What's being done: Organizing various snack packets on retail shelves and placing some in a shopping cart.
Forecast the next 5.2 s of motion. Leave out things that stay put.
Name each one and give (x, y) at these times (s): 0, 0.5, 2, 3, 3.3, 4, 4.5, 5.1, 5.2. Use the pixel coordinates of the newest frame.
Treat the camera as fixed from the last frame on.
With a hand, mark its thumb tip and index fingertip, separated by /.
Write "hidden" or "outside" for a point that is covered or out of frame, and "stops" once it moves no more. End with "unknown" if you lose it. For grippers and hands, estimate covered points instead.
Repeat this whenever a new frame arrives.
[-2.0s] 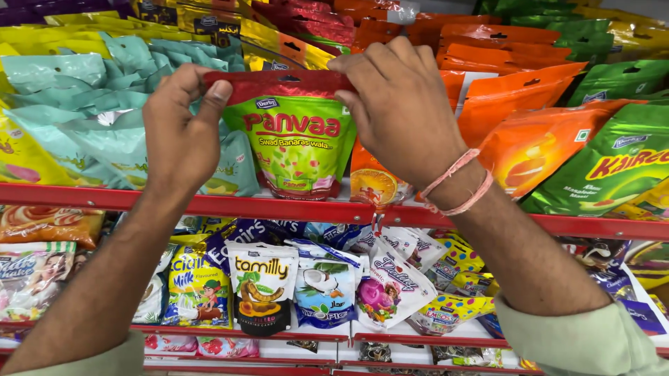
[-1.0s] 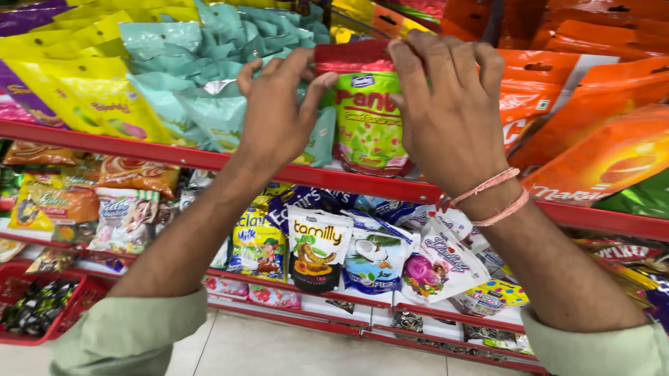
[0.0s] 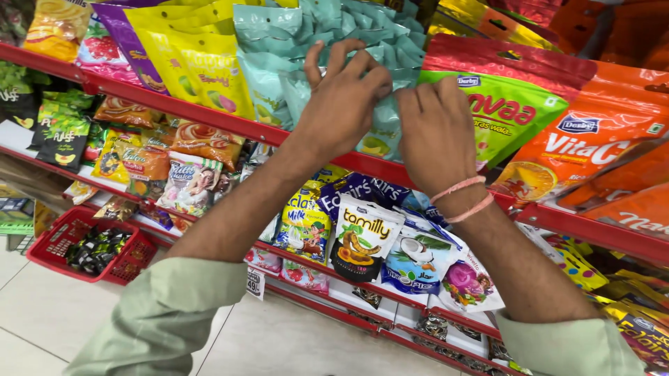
green and red Panvaa pouch: (495, 107) (492, 108) (488, 110) (460, 125) stops
teal Mapro candy packet: (383, 129) (370, 120) (362, 124) (366, 129) (408, 119) (378, 131) stops
teal Mapro candy packet: (305, 102) (325, 108) (332, 116) (314, 111) (301, 115) (310, 118) hidden hidden hidden
teal Mapro candy packet: (267, 92) (252, 80) (265, 91) (275, 100) (275, 100) (266, 98) (214, 93) (218, 101) (211, 104)
yellow Mapro candy packet: (214, 75) (214, 75) (214, 75) (193, 69) (221, 76) (239, 83) (214, 81) stops
yellow Mapro candy packet: (172, 61) (172, 61) (172, 61) (172, 61) (172, 61) (172, 61) (173, 65) (186, 72) (185, 71)
left hand: (378, 94)/(386, 88) (319, 80)/(321, 60) (329, 113)/(339, 94) (247, 73)/(238, 41) (250, 96)/(239, 80) (249, 124)/(245, 106) (200, 102)/(183, 81) (202, 99)/(199, 93) (188, 97)/(176, 84)
right hand: (408, 119)/(399, 96) (403, 119)/(394, 86) (374, 139)/(372, 107) (353, 139)/(351, 88) (290, 98)/(285, 58) (270, 82)/(286, 72) (199, 77)/(192, 19) (211, 72)/(215, 43) (206, 74)/(207, 41)

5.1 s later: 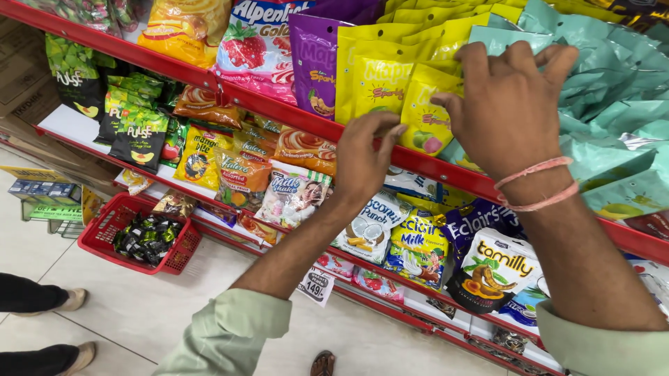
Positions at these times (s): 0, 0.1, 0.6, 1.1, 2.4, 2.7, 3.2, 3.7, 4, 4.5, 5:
teal Mapro candy packet: (630, 190) (630, 190) (630, 190) (630, 190) (630, 190) (630, 190) (646, 204) outside outside outside outside
teal Mapro candy packet: hidden hidden hidden hidden hidden (557, 171) (578, 166) (570, 152) (588, 152) (613, 160) (633, 153)
teal Mapro candy packet: (465, 148) (461, 153) (458, 154) (458, 154) (469, 153) (502, 136) (541, 126) (515, 115) (523, 121) (510, 122) (525, 132)
yellow Mapro candy packet: (431, 113) (430, 112) (425, 129) (422, 131) (424, 124) (444, 110) (453, 103) (440, 102) stops
left hand: (399, 128)/(394, 118) (381, 123)/(370, 106) (361, 116)/(349, 98) (362, 121)/(337, 90) (370, 130)/(341, 94) (416, 143)/(388, 103) (556, 149)/(578, 96) (525, 139)/(566, 110) (539, 141)/(605, 100) (620, 150)/(657, 121) outside
right hand: (441, 101)/(471, 68) (435, 105)/(466, 65) (391, 76)/(409, 41) (370, 67)/(395, 54) (403, 102)/(426, 52) (551, 144)/(592, 81) (585, 170)/(620, 135) (581, 153)/(615, 126) (601, 164)/(645, 121) outside outside

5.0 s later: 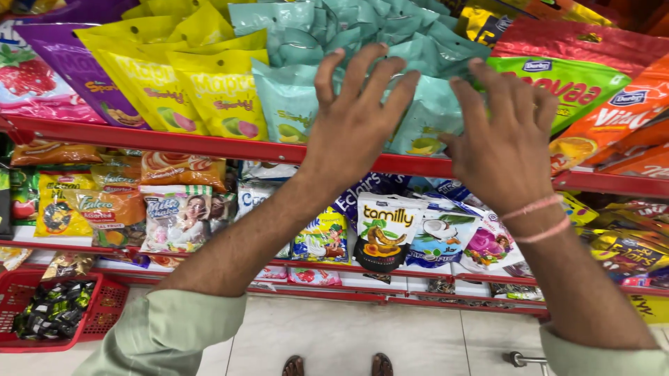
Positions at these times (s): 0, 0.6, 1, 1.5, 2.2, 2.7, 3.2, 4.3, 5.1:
green and red Panvaa pouch: (559, 84) (519, 111) (515, 107) (513, 111) (491, 91) (506, 91) (524, 93) (536, 94) (523, 103)
teal Mapro candy packet: (434, 118) (451, 136) (461, 146) (442, 130) (442, 130) (442, 130) (442, 130) (445, 126) (450, 114)
teal Mapro candy packet: (366, 110) (365, 121) (365, 121) (365, 121) (365, 121) (365, 121) (365, 121) (365, 121) (380, 116)
orange VitaC pouch: (617, 115) (617, 115) (617, 115) (623, 119) (600, 114) (599, 114) (606, 112) (578, 134) (578, 134)
left hand: (389, 109)/(406, 80) (512, 95)/(495, 47) (521, 94)/(500, 74) (576, 179)/(574, 146) (540, 151)/(543, 139) (539, 148)/(541, 136) (554, 157)/(547, 143) (438, 153)/(423, 137) (403, 131)/(401, 93)
right hand: (441, 143)/(454, 88) (491, 165)/(563, 138) (523, 164)/(576, 143) (569, 177)/(617, 157) (568, 186)/(616, 156) (566, 187)/(612, 158) (560, 188)/(596, 165) (496, 176)/(526, 152) (410, 170)/(435, 125)

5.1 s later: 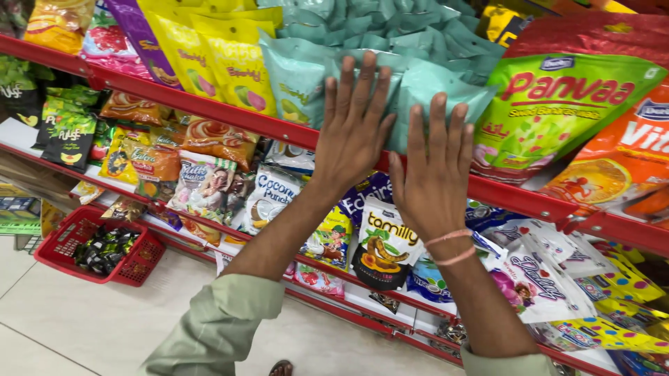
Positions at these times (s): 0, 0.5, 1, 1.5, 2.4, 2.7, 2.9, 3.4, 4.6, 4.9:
teal Mapro candy packet: (439, 102) (440, 104) (444, 116) (444, 116) (444, 116) (444, 116) (442, 109) (449, 104) (435, 114) (435, 114)
teal Mapro candy packet: (366, 94) (362, 83) (366, 94) (358, 89) (363, 93) (353, 88) (351, 87) (363, 84) (365, 93) (365, 93)
left hand: (391, 116)/(383, 69) (376, 137)/(366, 93) (334, 148)/(314, 103) (326, 133)/(307, 85) (324, 143)/(311, 98) (323, 149)/(316, 102) (350, 151)/(353, 106) (369, 151)/(372, 107) (482, 204)/(476, 146) (494, 202)/(483, 145)
right hand: (391, 158)/(417, 109) (371, 162)/(398, 124) (339, 176)/(372, 130) (319, 150)/(340, 106) (327, 159)/(347, 112) (325, 163)/(352, 114) (359, 152)/(404, 113) (369, 150)/(412, 114) (503, 166)/(552, 159) (511, 178)/(556, 161)

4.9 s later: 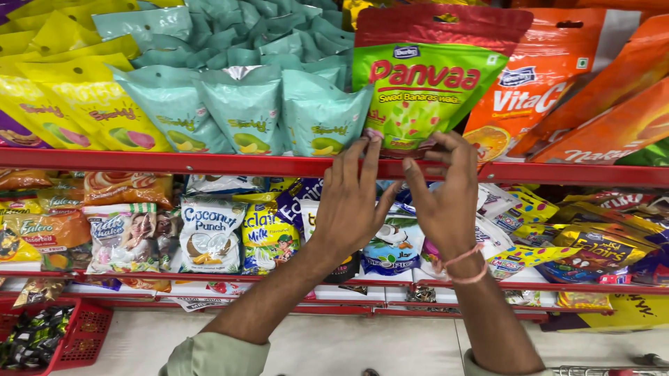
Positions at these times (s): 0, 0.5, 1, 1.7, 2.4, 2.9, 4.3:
teal Mapro candy packet: (324, 115) (324, 115) (324, 115) (324, 115) (324, 115) (344, 110) (340, 95)
teal Mapro candy packet: (243, 112) (243, 112) (243, 112) (243, 112) (243, 112) (243, 112) (254, 96)
orange Narangi candy pouch: (617, 127) (666, 113) (662, 104) (643, 100) (640, 103) (579, 131) (579, 131)
left hand: (399, 186)/(374, 137) (496, 206)/(495, 158) (573, 178)/(587, 128) (560, 180)/(581, 121) (539, 201)/(559, 154) (368, 136)/(358, 106) (349, 166)/(350, 126)
right hand: (407, 161)/(439, 136) (585, 172)/(647, 162) (578, 157)/outside (578, 159)/(668, 129) (565, 167)/(626, 150) (446, 159)/(484, 139) (419, 155)/(435, 158)

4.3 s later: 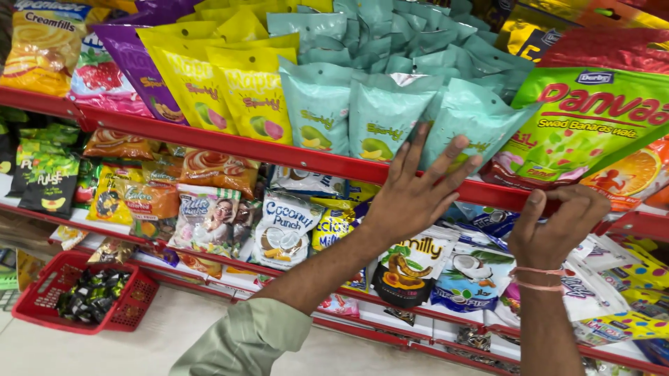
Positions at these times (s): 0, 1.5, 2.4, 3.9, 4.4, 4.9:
teal Mapro candy packet: (385, 117) (387, 113) (410, 109) (400, 113) (396, 111) (369, 118)
teal Mapro candy packet: (317, 108) (317, 108) (331, 91) (340, 90) (336, 88) (333, 86)
yellow Mapro candy packet: (256, 94) (256, 94) (256, 94) (256, 94) (256, 94) (270, 82)
left hand: (458, 197)/(480, 159) (426, 207)/(456, 171) (355, 128)/(350, 92) (328, 150)/(332, 103) (322, 154)/(323, 108) (277, 111)/(225, 67)
right hand: (536, 197)/(550, 204) (532, 183)/(548, 195) (360, 139)/(365, 100) (338, 132)/(340, 92) (324, 137)/(337, 91) (293, 125)/(301, 83)

